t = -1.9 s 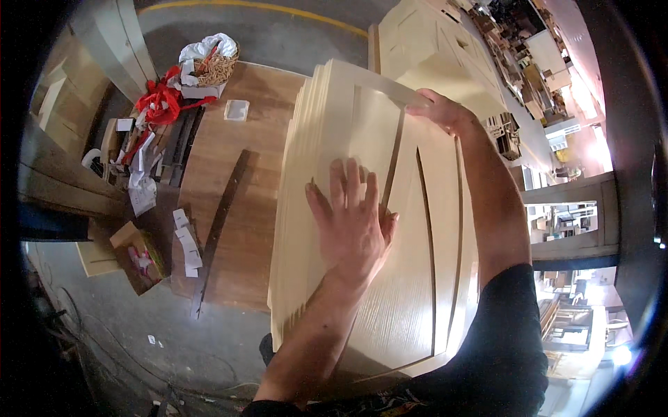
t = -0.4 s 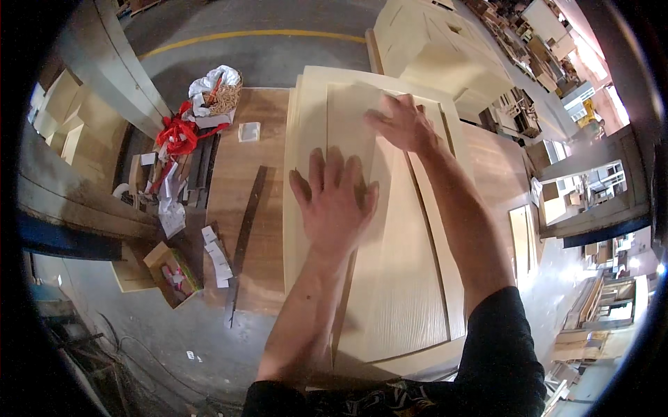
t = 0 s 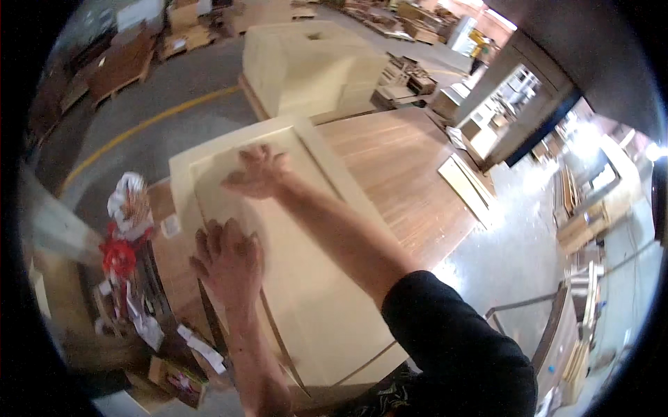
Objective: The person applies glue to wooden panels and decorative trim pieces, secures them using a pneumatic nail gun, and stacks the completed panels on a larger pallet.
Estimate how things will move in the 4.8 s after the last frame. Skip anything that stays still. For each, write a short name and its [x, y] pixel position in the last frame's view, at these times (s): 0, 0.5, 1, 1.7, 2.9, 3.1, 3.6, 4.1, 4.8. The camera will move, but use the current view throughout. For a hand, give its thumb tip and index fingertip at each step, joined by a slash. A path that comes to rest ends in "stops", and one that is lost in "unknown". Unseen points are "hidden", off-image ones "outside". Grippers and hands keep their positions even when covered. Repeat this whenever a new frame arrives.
cream wooden door panel with V-shaped trim: [292, 245] [292, 245] [292, 245] [292, 245] [292, 245] [292, 245] [292, 245] [292, 245] [321, 286]
left hand: [255, 239]/[231, 219] [256, 240]/[233, 221] [249, 170]/[243, 152] [243, 153]/[237, 140] [244, 171]/[243, 165] [247, 173]/[245, 166] [241, 172]/[238, 165] [246, 202]/[242, 201] [312, 406]/[284, 383]
right hand: [224, 186]/[243, 154] [282, 213]/[281, 180] [283, 200]/[280, 181] [282, 198]/[278, 177] [273, 129]/[268, 122] [271, 130]/[267, 128] [260, 165]/[255, 166] [447, 307]/[450, 284] [428, 294]/[433, 273]

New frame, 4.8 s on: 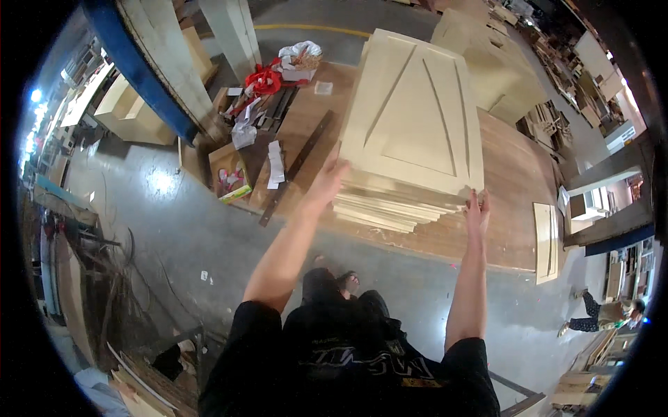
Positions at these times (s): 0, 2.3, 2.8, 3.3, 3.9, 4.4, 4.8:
cream wooden door panel with V-shaped trim: [414, 109] hidden hidden hidden [403, 53] stops
left hand: [349, 161]/[344, 145] [52, 113]/[51, 114] [126, 116]/[127, 117] unknown
right hand: [470, 191]/[481, 188] [175, 147]/[177, 150] [180, 92]/[183, 95] [220, 73]/[223, 75] [250, 59]/[251, 61] [315, 16]/[317, 21] [300, 53]/[297, 54]

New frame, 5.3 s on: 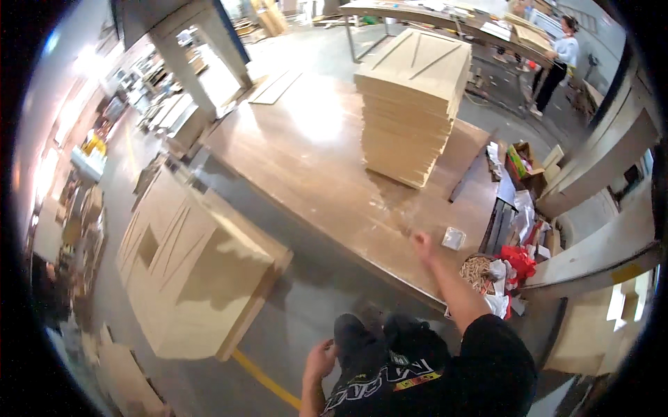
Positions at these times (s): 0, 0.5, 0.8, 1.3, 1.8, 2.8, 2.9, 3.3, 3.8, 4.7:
cream wooden door panel with V-shaped trim: [420, 60] [386, 63] [374, 62] [327, 93] [278, 158] [107, 330] [103, 357] [136, 367] [131, 344] [133, 326]
left hand: [338, 346]/[331, 339] [287, 264]/[286, 262] [285, 226]/[285, 226] [308, 149]/[318, 154] [232, 211]/[238, 212] [169, 365]/[167, 364] [159, 391]/[166, 388] [154, 405]/[162, 401] [143, 375]/[147, 374] [158, 366]/[158, 367]
right hand: [411, 238]/[413, 233] [426, 105]/[434, 111] [415, 106]/[424, 114] [320, 163]/[334, 161] [437, 154]/[432, 150] [197, 311]/[202, 310] [180, 311]/[184, 298] [158, 337]/[165, 338] [147, 329]/[154, 327] [168, 344]/[172, 342]

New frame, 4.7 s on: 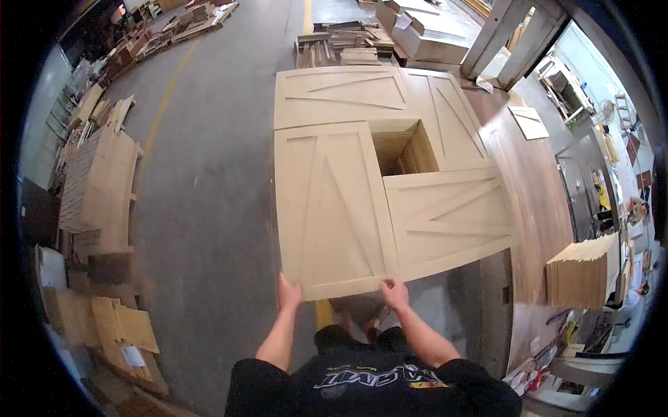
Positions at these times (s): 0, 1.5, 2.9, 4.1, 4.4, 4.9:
cream wooden door panel with V-shaped trim: [332, 206] [315, 207] stops
bundle of cream wooden door panels: [612, 271] [612, 271] [607, 267] [599, 269] [594, 271] [576, 276]
left hand: [299, 275]/[286, 268] [358, 340]/[349, 343] [603, 245]/[596, 238] [592, 274]/[588, 275] [588, 268]/[585, 271] [567, 264]/[556, 266]
right hand: [381, 282]/[385, 280] [438, 367]/[434, 366] [602, 301]/[598, 303] [591, 299]/[586, 300] [579, 300]/[571, 302] [604, 276]/[600, 279]

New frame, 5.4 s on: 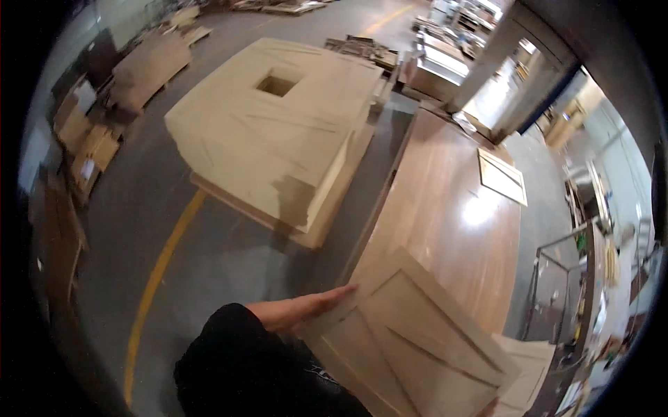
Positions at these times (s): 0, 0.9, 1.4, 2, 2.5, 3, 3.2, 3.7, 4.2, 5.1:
bundle of cream wooden door panels: [407, 349] [287, 154] [256, 118] [265, 146] [269, 148] [239, 135] [242, 124] [254, 113] [261, 121] [269, 120]
left hand: [355, 281]/[367, 296] [194, 149]/[201, 148] [186, 123]/[192, 121] [185, 117]/[188, 118] [185, 120]/[190, 120] [206, 112]/[214, 122] [213, 98]/[220, 107] [212, 101]/[214, 109] [207, 109]/[208, 117] [216, 116]/[217, 126]
right hand: [505, 378]/[495, 375] [440, 234]/[439, 224] [404, 157]/[401, 149] unknown

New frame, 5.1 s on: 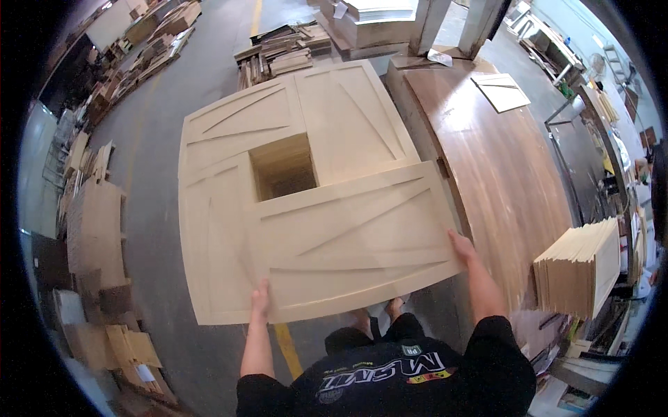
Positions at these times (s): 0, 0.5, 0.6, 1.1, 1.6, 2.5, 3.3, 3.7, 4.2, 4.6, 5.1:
bundle of cream wooden door panels: [355, 242] [341, 244] [339, 240] [340, 279] [340, 292] [237, 269] [228, 270] [240, 264] [241, 266] [260, 273] [283, 274]
left hand: [264, 277]/[269, 279] [274, 296]/[276, 299] [272, 300]/[276, 303] [270, 323]/[278, 320] [253, 316]/[267, 309] [173, 290]/[188, 288] [180, 282]/[196, 286] [185, 288]/[197, 288] [181, 286]/[197, 285] [182, 297]/[192, 297] [323, 319]/[325, 298]
right hand: [448, 229]/[450, 235] [460, 224]/[457, 228] [458, 221]/[454, 225] [460, 252]/[458, 251] [460, 251]/[449, 251] [374, 253]/[371, 253] [352, 268]/[361, 269] [350, 273]/[362, 276] [348, 282]/[359, 283] [351, 292]/[356, 289] [411, 351]/[409, 351]

